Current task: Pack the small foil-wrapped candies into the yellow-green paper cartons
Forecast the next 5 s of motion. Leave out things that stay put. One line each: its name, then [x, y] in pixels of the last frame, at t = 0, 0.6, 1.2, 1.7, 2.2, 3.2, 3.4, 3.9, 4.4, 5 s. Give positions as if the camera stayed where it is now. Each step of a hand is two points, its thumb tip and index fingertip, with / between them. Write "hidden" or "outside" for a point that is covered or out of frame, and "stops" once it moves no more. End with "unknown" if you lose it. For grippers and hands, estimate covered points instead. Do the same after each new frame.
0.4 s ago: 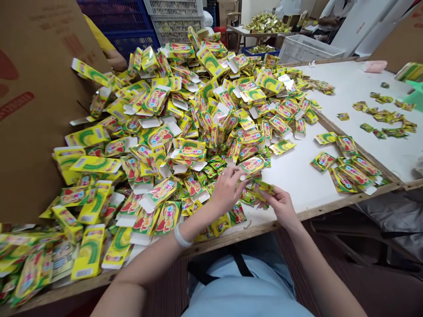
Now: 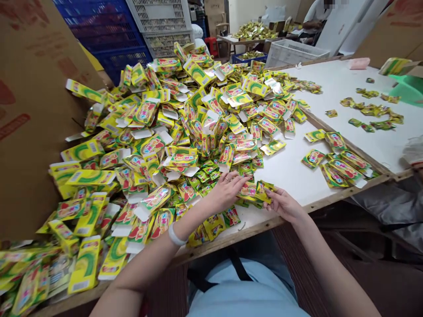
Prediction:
yellow-green paper carton: [247, 188] [225, 196] [233, 211] [287, 178] [295, 172] stops
bunch of foil-wrapped candies: [266, 191] [258, 186] [243, 202] hidden hidden hidden hidden hidden hidden hidden
yellow-green paper carton: [227, 158] [227, 158] [227, 158] [227, 158] [227, 158] [227, 158] [227, 156] hidden hidden [228, 206]
bunch of foil-wrapped candies: hidden hidden hidden hidden [222, 227] [242, 207] [257, 199] [231, 183] [251, 185] [235, 201]
left hand: [238, 193]/[247, 176] [241, 205]/[239, 199] [247, 226]/[250, 202] [230, 198]/[231, 188] [219, 203]/[217, 192] [242, 206]/[238, 190] [238, 178]/[232, 169] [207, 178]/[223, 165] unknown
right hand: [268, 189]/[264, 187] [254, 192]/[253, 187] [247, 212]/[240, 213] [291, 187]/[292, 182] [223, 228]/[223, 225] [242, 209]/[242, 204] [253, 202]/[254, 201] [233, 180]/[232, 179] [241, 190]/[244, 192] [232, 201]/[229, 203]

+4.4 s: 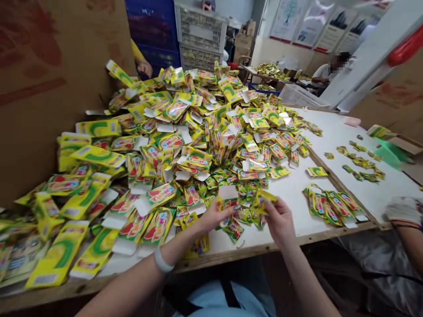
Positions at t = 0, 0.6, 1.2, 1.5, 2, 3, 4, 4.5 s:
yellow-green paper carton: hidden [233, 217] [234, 224] [236, 224] [238, 223] [239, 218] [240, 214] [225, 220]
bunch of foil-wrapped candies: [264, 201] [247, 213] [244, 215] [244, 216] [249, 218] hidden hidden hidden
right hand: [256, 204]/[254, 206] [246, 213]/[241, 214] [249, 222]/[245, 232] [252, 222]/[244, 227] [249, 224]/[243, 224] [241, 238]/[236, 234] [234, 223]/[230, 228] [248, 228]/[247, 217]

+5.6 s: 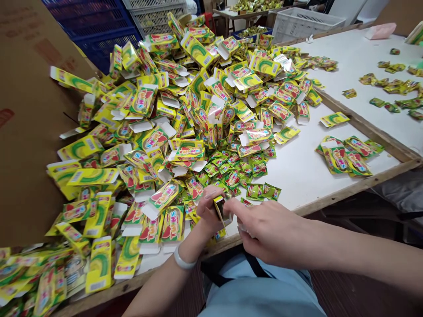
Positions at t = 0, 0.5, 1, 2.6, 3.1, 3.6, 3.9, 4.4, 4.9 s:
yellow-green paper carton: [221, 210] [225, 196] [336, 150] hidden hidden hidden hidden hidden hidden
yellow-green paper carton: hidden hidden hidden hidden hidden hidden [213, 178] [220, 177] [236, 198]
bunch of foil-wrapped candies: hidden hidden hidden [248, 191] [243, 183] [267, 182] [238, 182] [241, 191] [240, 183]
left hand: [229, 206]/[211, 200] [234, 203]/[236, 199] [232, 181]/[230, 175] [240, 189]/[246, 189] [241, 186]/[241, 184] unknown
right hand: [244, 232]/[225, 215] [239, 202]/[241, 179] unknown

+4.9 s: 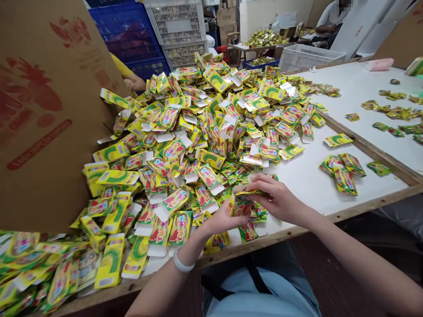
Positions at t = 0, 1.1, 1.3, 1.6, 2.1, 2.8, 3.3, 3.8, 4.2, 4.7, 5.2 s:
yellow-green paper carton: [242, 208] [309, 172] [320, 166] stops
yellow-green paper carton: hidden hidden hidden hidden hidden hidden [214, 180] [247, 199] [246, 210] [260, 221] [358, 161]
bunch of foil-wrapped candies: hidden hidden hidden [225, 229] [273, 196] [246, 195] [264, 202] [273, 177] [256, 194] hidden hidden
left hand: [257, 220]/[248, 213] [228, 198]/[229, 195] [221, 196]/[226, 196] [206, 213]/[210, 211] [233, 191]/[240, 185] [235, 195]/[237, 193] [207, 183]/[216, 176] [261, 208]/[253, 200] [259, 221]/[255, 192] [274, 235]/[259, 194] [212, 189]/[218, 179]

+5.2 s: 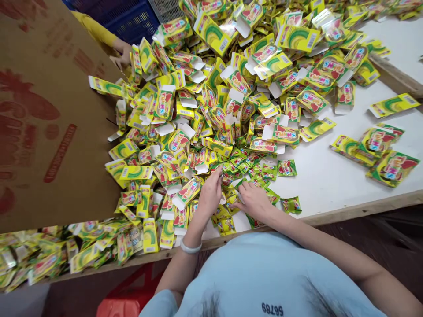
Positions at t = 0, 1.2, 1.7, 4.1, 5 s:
yellow-green paper carton: hidden [267, 147] [265, 152] [363, 172] [363, 172]
bunch of foil-wrapped candies: [234, 198] [296, 178] [304, 178] hidden hidden
left hand: [221, 180]/[227, 169] [258, 153]/[256, 140] [262, 163]/[261, 148] [221, 180]/[214, 171] [227, 193]/[231, 184]
right hand: [234, 201]/[238, 200] [295, 178]/[290, 180] [303, 179]/[302, 184] unknown

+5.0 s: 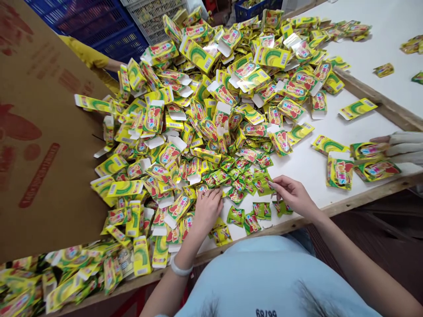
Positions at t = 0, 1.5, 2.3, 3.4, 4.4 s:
yellow-green paper carton: hidden [258, 168] [259, 205] [322, 153] [322, 153]
bunch of foil-wrapped candies: [264, 185] [313, 176] [272, 199] hidden hidden
left hand: [222, 202]/[225, 192] [270, 162]/[265, 157] [277, 223]/[270, 185] [207, 193]/[209, 191] [235, 176]/[233, 172]
right hand: [271, 186]/[271, 186] [310, 177]/[306, 174] [275, 204]/[269, 206] unknown

